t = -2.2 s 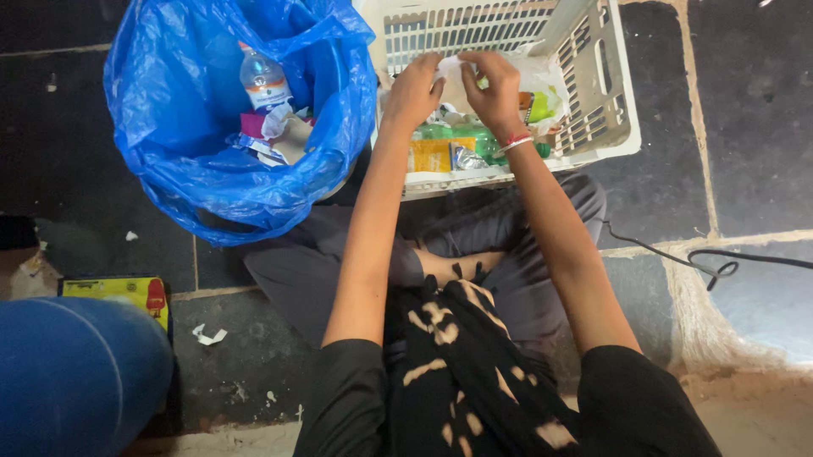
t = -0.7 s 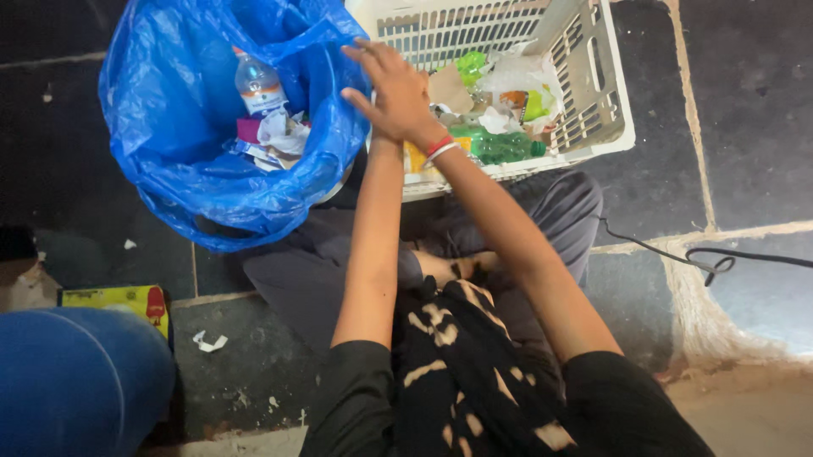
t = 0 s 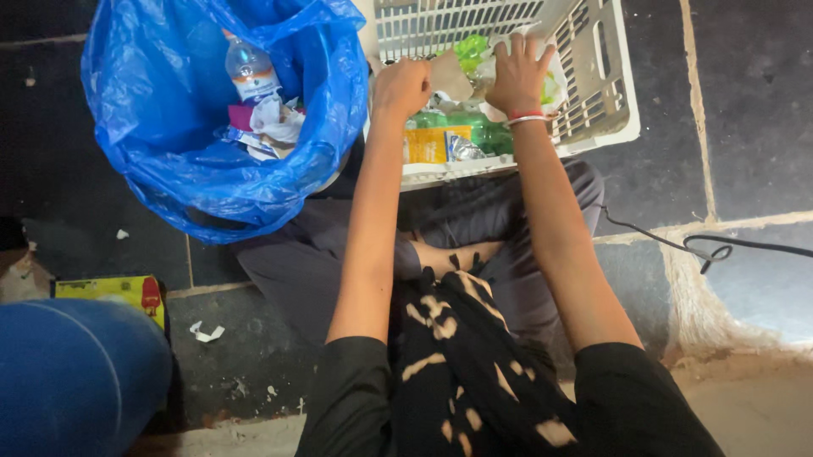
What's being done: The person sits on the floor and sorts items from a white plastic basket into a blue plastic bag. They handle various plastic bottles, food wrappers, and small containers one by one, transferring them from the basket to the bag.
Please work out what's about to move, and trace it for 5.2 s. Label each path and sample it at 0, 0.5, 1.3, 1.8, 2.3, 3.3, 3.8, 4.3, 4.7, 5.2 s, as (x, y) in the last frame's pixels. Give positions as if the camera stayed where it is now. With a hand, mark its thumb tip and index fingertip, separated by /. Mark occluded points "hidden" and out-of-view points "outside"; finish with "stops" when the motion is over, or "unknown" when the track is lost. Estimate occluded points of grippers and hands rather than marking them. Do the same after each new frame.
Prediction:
white tissue paper: (521, 57) (514, 60) (518, 60) (511, 30) (447, 72) (453, 79) (435, 39) (426, 73) (424, 81) (439, 80)
left hand: (424, 87)/(424, 83) (423, 91)/(423, 88) (425, 92)/(424, 88) (428, 87)/(427, 85) (445, 78)/(438, 26) (441, 73)/(436, 72) (421, 44)/(416, 43) (411, 81)/(412, 78) (411, 85)/(412, 81) (418, 81)/(419, 76)
right hand: (498, 81)/(503, 50) (532, 79)/(555, 71) (536, 95)/(559, 90) (495, 61)/(492, 53) (462, 71)/(460, 64) (467, 63)/(464, 54) (493, 45)/(490, 37) outside (227, 90)/(214, 75) (325, 54)/(304, 37)

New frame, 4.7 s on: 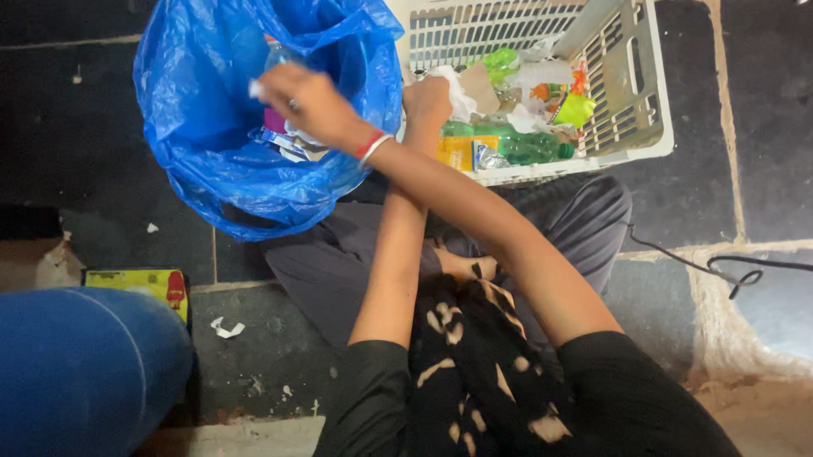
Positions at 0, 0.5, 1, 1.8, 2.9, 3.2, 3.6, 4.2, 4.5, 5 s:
white tissue paper: (455, 93) (471, 92) (467, 86) (455, 85) (457, 58) (446, 126) hidden hidden hidden hidden
left hand: (440, 97)/(441, 92) (447, 93)/(448, 88) (454, 84)/(452, 77) (453, 70)/(449, 67) (445, 56)/(446, 52) (445, 113)/(444, 116) (452, 104)/(447, 106) (460, 96)/(460, 90) (460, 96)/(458, 87) (449, 72)/(446, 69)
right hand: (269, 95)/(259, 81) (363, 64)/(345, 48) (511, 45)/(511, 38) (461, 94)/(464, 87) (496, 66)/(501, 68) (498, 24)/(501, 26) (382, 34)/(383, 33) (393, 46)/(396, 35) (441, 68)/(450, 64) (457, 64)/(457, 79)

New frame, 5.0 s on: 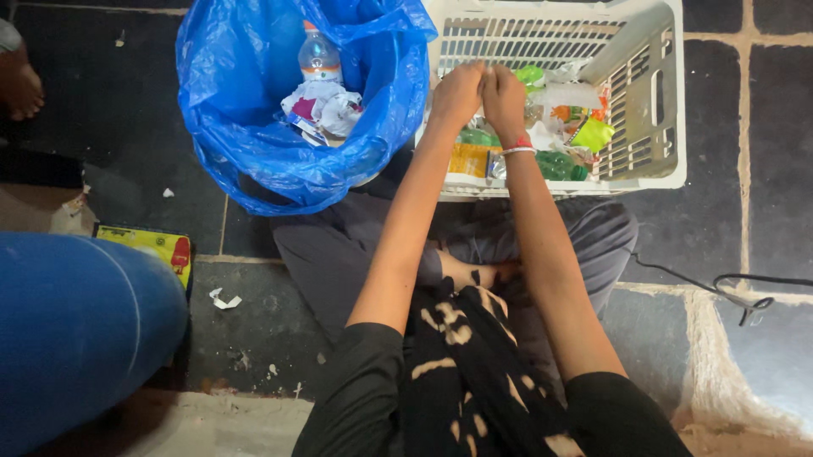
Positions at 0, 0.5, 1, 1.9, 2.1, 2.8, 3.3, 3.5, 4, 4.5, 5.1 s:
white tissue paper: hidden (489, 67) (342, 36) (333, 100) stops
flat white paper sheet: (568, 96) (568, 96) (568, 96) (568, 96) (568, 96) (542, 96) (520, 81) (506, 85) (499, 110) (492, 120) (494, 116)
left hand: (481, 76)/(479, 73) (490, 55)/(489, 51) (328, 43)/(325, 36) (469, 102)/(473, 87) (461, 119)/(465, 116) (455, 124)/(455, 124) (471, 107)/(468, 102) (484, 100)/(473, 69) (486, 105)/(492, 79) (489, 105)/(483, 97) (486, 118)/(478, 108)
right hand: (489, 69)/(487, 84) (500, 64)/(498, 67) (486, 69)/(489, 74) (506, 76)/(498, 71) (525, 82)/(519, 78) (556, 102)/(553, 92) (552, 71)/(560, 75) (537, 79)/(542, 93) (514, 89)/(515, 91) (504, 101)/(511, 98) (506, 97)/(513, 91)

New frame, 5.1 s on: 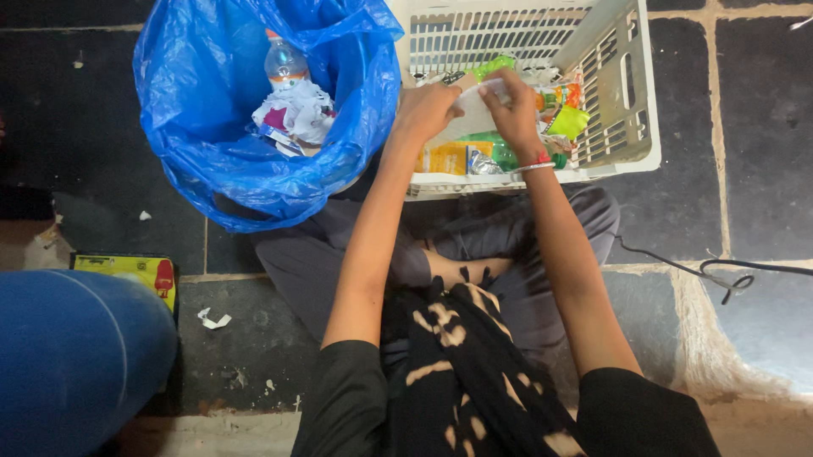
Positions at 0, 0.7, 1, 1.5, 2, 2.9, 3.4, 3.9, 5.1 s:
flat white paper sheet: (471, 112) (481, 103) (492, 90) (492, 36) (268, 110) stops
small white paper scrap: (520, 128) (520, 128) (520, 128) (520, 128) (520, 128) (520, 128) (520, 128) (520, 128) (505, 105)
left hand: (462, 115)/(454, 104) (456, 114)/(453, 108) (459, 91)/(463, 83) (452, 110)/(451, 86) (450, 111)/(447, 109) (442, 120)/(440, 113) stops
right hand: (481, 92)/(487, 85) (503, 74)/(510, 74) (518, 72)/(527, 57) (530, 23)/(542, 7) (316, 143)/(321, 136) (510, 63)/(515, 61) (540, 100)/(533, 98) (529, 110)/(526, 102) (507, 129)/(508, 119)

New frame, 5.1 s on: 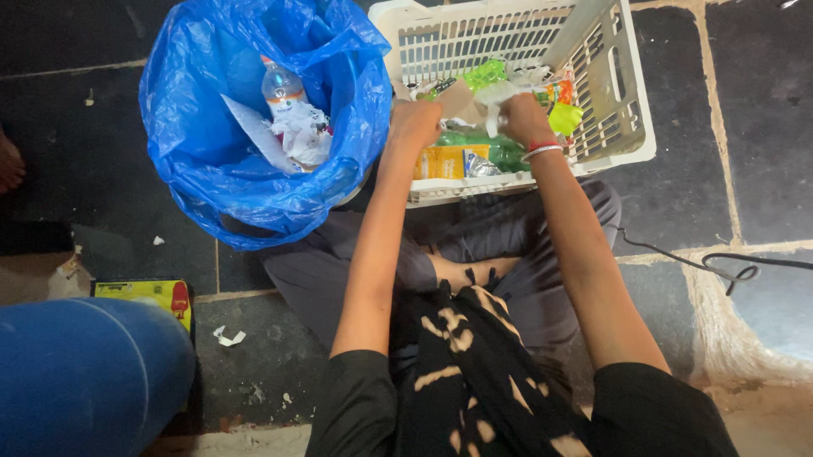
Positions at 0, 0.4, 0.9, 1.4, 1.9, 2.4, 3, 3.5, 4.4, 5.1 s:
small white paper scrap: (495, 103) (469, 109) (465, 104) (472, 88) (304, 73) hidden hidden (299, 126) stops
red and yellow cardboard packaging piece: (457, 102) (457, 102) (457, 102) (457, 102) (457, 102) (457, 102) (457, 102) (457, 115) (455, 113) (450, 122)
left hand: (433, 125)/(431, 121) (448, 122)/(447, 86) (444, 105)/(446, 100) (451, 85)/(450, 79) (291, 103)/(281, 92) (314, 124)/(272, 97) (341, 95)/(338, 89) (443, 116)/(438, 113) (435, 118)/(437, 87) (434, 115)/(436, 110)
right hand: (501, 127)/(501, 116) (482, 110)/(476, 104) (478, 101)/(475, 91) (496, 90)/(496, 79) (498, 90)/(495, 85) (496, 97)/(493, 90) (489, 104)/(487, 101) (480, 132)/(468, 127) (472, 110)/(467, 107) (463, 110)/(464, 94)

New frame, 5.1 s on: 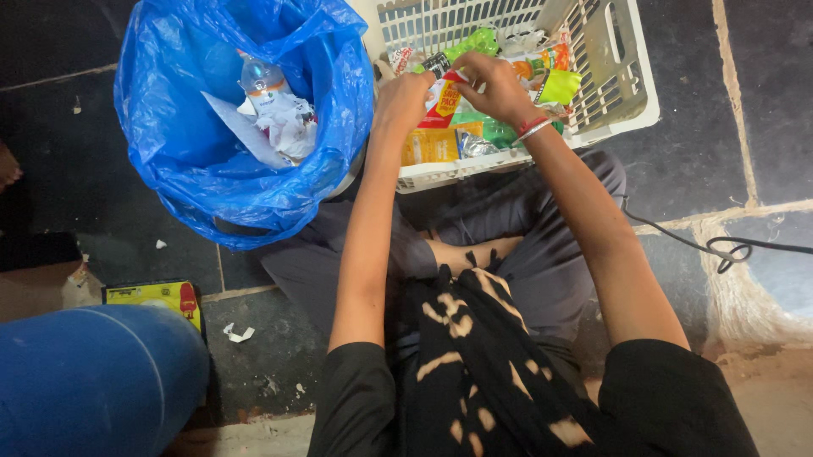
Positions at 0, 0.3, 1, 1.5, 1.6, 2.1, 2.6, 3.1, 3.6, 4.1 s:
red and yellow cardboard packaging piece: (441, 102) (442, 105) (440, 103) (441, 103) (442, 101) (457, 49) (277, 58) (280, 109) (299, 151) (299, 151)
left hand: (426, 94)/(427, 88) (433, 100)/(427, 90) (429, 103)/(418, 97) (429, 105)/(422, 101) (428, 104)/(423, 101) (437, 74)/(434, 67) (343, 63)/(297, 65) (352, 48)/(267, 66) (426, 93)/(435, 62) (424, 116)/(421, 110)
right hand: (456, 87)/(456, 69) (456, 86)/(458, 71) (459, 84)/(459, 75) (460, 83)/(459, 74) (457, 85)/(460, 72) (475, 71)/(479, 47) (476, 72)/(476, 56) (478, 74)/(476, 60) (478, 80)/(476, 68) (474, 90)/(472, 74)

